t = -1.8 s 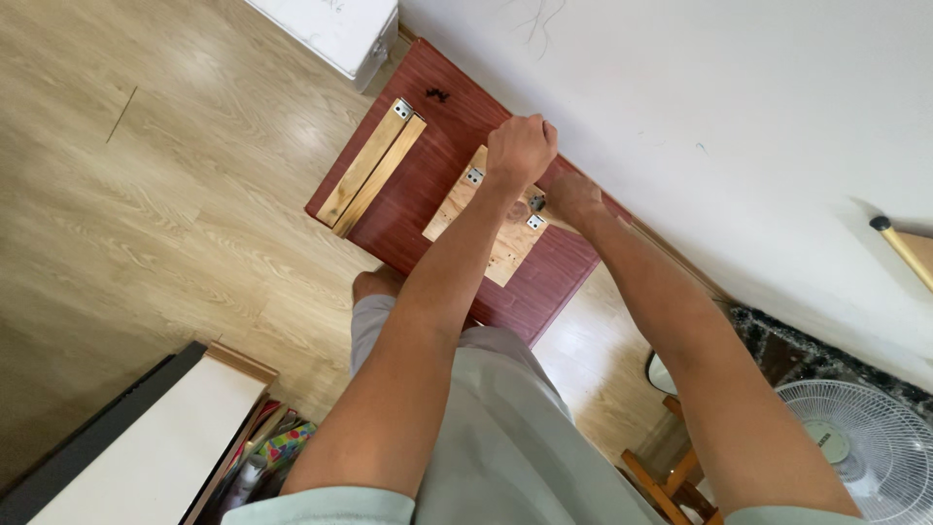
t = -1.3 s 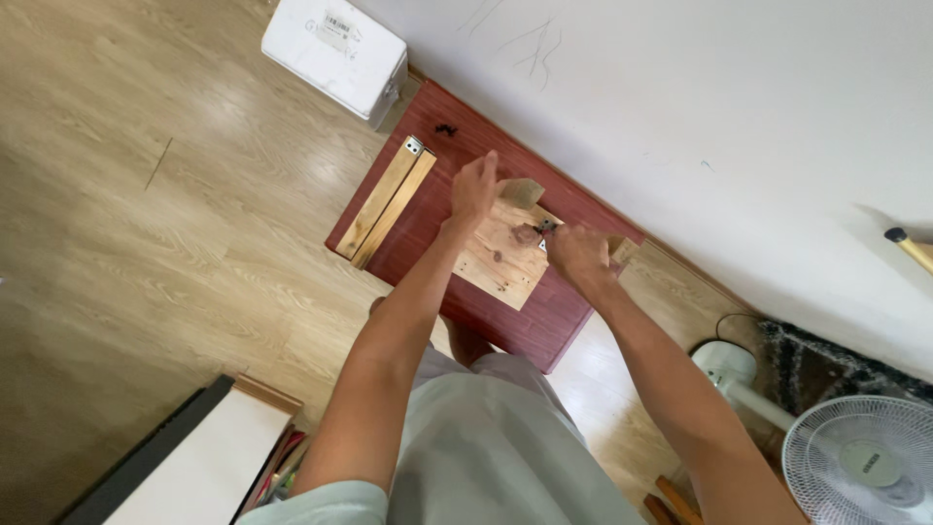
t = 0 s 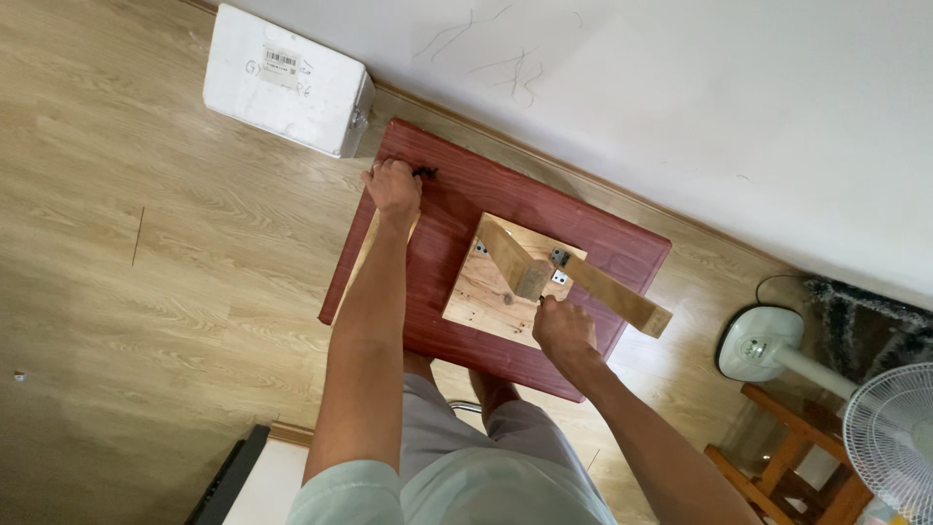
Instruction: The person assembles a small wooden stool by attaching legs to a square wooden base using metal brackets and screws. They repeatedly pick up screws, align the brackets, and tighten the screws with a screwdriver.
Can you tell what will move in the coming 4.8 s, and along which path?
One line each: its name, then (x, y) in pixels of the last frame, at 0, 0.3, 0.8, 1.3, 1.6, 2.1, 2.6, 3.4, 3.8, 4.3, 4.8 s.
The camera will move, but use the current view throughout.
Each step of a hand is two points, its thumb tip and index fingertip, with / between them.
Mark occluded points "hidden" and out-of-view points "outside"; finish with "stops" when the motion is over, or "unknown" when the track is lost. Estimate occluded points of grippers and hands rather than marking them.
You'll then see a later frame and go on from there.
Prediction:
screwdriver with dark handle: (542, 300) (542, 301) (539, 300) (543, 309) (546, 350) (582, 384) (588, 396) (597, 393) (586, 357) (574, 307) (576, 300)
small black screw: hidden hidden hidden hidden hidden (505, 305) (509, 299) (524, 300) (543, 290) (548, 264) (551, 263)
left hand: (415, 180)/(407, 182) (419, 177)/(414, 179) (432, 189)/(428, 187) (461, 319)/(456, 318) (484, 313)/(483, 314) (500, 301)/(501, 295) (505, 296)/(509, 293) (518, 297)/(524, 295) (540, 286)/(547, 290) (546, 268)/(549, 263) (547, 268)/(551, 261)
right hand: (540, 308)/(550, 313) (543, 312)/(550, 313) (542, 323)/(546, 318) (544, 328)/(553, 327) (555, 369)/(558, 359) (593, 416)/(598, 395) (601, 428)/(609, 406) (615, 423)/(613, 399) (591, 394)/(598, 383) (576, 340)/(578, 332) (578, 330)/(580, 324)

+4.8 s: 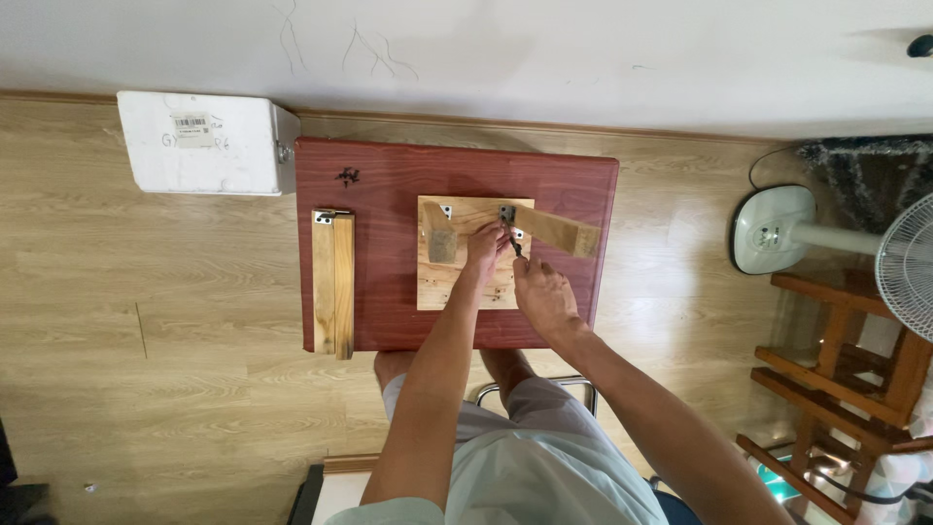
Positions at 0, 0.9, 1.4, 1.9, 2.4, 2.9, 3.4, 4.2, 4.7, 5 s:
screwdriver with dark handle: (518, 249) (502, 220) (504, 227) (506, 234) (500, 228) stops
left hand: (501, 226)/(505, 218) (500, 241)/(499, 238) (484, 262)/(496, 262) (462, 219)/(454, 220) (462, 187)/(458, 198) (460, 188)/(457, 205) (460, 190)/(457, 205) (453, 191)/(450, 210) stops
right hand: (529, 278)/(529, 271) (511, 233)/(519, 224) (487, 261)/(500, 242) (526, 250)/(518, 235) (508, 233)/(526, 223) (515, 228)/(519, 228) (527, 240)/(528, 234) (517, 236)/(521, 227) (520, 231)/(526, 220) (524, 238)/(523, 230)

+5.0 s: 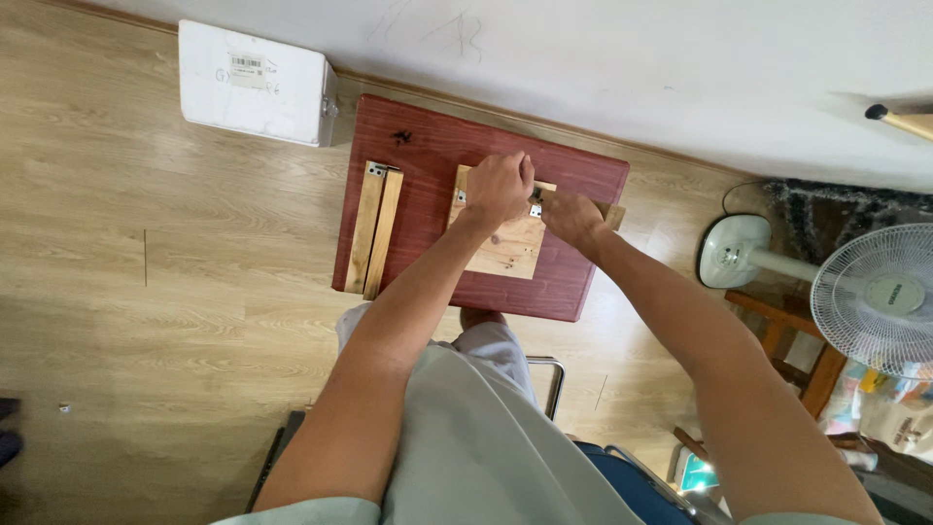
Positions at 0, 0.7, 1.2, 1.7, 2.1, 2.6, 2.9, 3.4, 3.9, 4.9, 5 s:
screwdriver with dark handle: (538, 200) (541, 197) (531, 208) (520, 217) (512, 225) (504, 231) (504, 236) (498, 240) stops
left hand: (527, 159)/(518, 175) (528, 159)/(520, 175) (527, 160)/(519, 173) (525, 156)/(518, 169) (474, 138)/(474, 159) (386, 154)/(381, 156) (384, 147)/(381, 148) (392, 143)/(379, 143) (388, 147)/(378, 144) (394, 134)/(378, 136) (385, 136)/(369, 144)
right hand: (561, 214)/(559, 207) (560, 211)/(559, 201) (539, 205)/(550, 201) (526, 195)/(552, 186) (515, 237)/(531, 242) (510, 242)/(516, 252) (507, 244)/(515, 254) (499, 249)/(502, 257) (500, 248)/(503, 258) (494, 251)/(492, 257) (495, 251)/(494, 256)

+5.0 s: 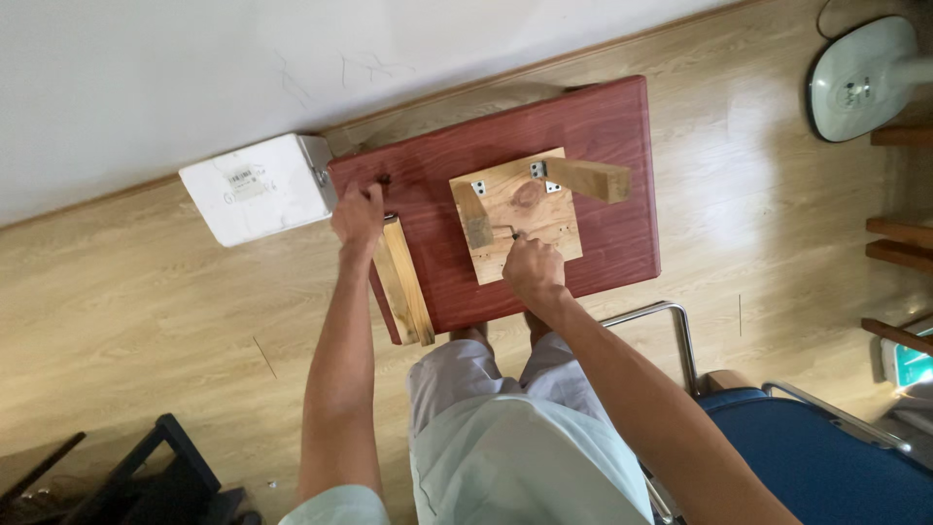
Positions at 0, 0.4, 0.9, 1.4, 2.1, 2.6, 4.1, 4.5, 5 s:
screwdriver with dark handle: (516, 238) (523, 248) (566, 277) (587, 280) (577, 252) (592, 226) (580, 212) stops
small black screw: hidden hidden (505, 237) (525, 218) (537, 199) (548, 195) stops
left hand: (373, 186)/(366, 199) (415, 271)/(415, 295) (501, 233)/(506, 242) (520, 213)/(538, 213) (533, 199)/(546, 201) (540, 192)/(549, 195) (562, 192)/(571, 195) (563, 194)/(577, 197) (608, 225)/(606, 227)
right hand: (519, 256)/(523, 259) (531, 256)/(538, 267) (583, 300)/(582, 293) (600, 303)/(605, 292) (599, 273)/(586, 275) (600, 242)/(604, 234) (587, 223)/(599, 212) (586, 232)/(579, 211) (581, 204)/(585, 200)

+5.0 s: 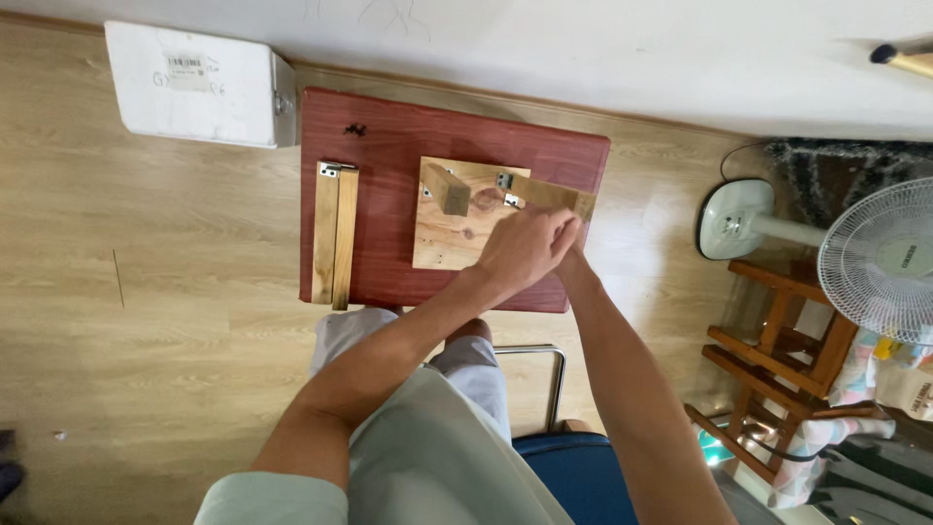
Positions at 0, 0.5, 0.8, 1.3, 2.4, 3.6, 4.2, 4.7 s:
screwdriver with dark handle: (524, 224) (522, 225) (525, 220) (510, 222) (518, 219) (511, 220) (509, 247) (479, 283)
wooden leg with metal brackets: (345, 238) (345, 238) (345, 238) (345, 238) (345, 238) (345, 238) (345, 238) (349, 216)
left hand: (568, 232)/(562, 236) (486, 138)/(475, 157) (480, 135)/(473, 160) (482, 139)/(474, 164) (482, 137)/(477, 159) (482, 138)/(475, 162) (383, 178)/(382, 187) (358, 233)/(333, 227)
right hand: (534, 219)/(537, 217) (535, 241)/(542, 238) (542, 228)/(537, 233) (523, 239)/(529, 231) (527, 218)/(521, 228) (518, 221)/(532, 231) (514, 259)/(523, 256) (491, 297)/(496, 291)

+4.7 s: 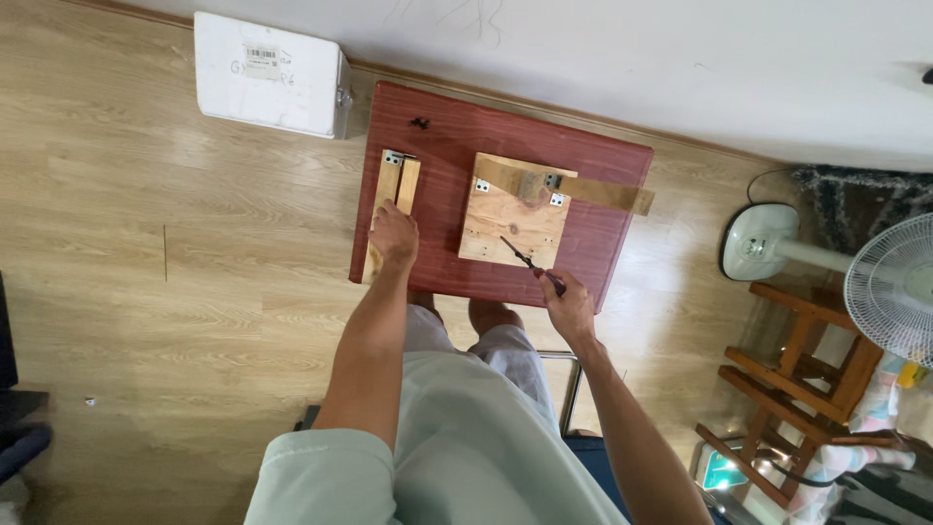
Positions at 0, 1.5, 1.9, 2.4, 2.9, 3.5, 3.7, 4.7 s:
screwdriver with dark handle: (532, 265) (561, 300) (561, 321) (554, 320) (563, 299) (542, 279) stops
wooden leg with metal brackets: (405, 197) (483, 233) (508, 274) (508, 281) (496, 275) stops
left hand: (412, 215)/(389, 206) (452, 226)/(460, 232) (472, 261)/(483, 266) (480, 283)/(481, 248) (472, 275)/(481, 247) (475, 282)/(484, 245) (477, 280)/(480, 248) (466, 283)/(479, 250)
right hand: (544, 279)/(547, 274) (525, 299)/(551, 264) (511, 299)/(535, 272) (500, 305)/(519, 271) (516, 278)/(523, 257) (493, 266)/(498, 243) stops

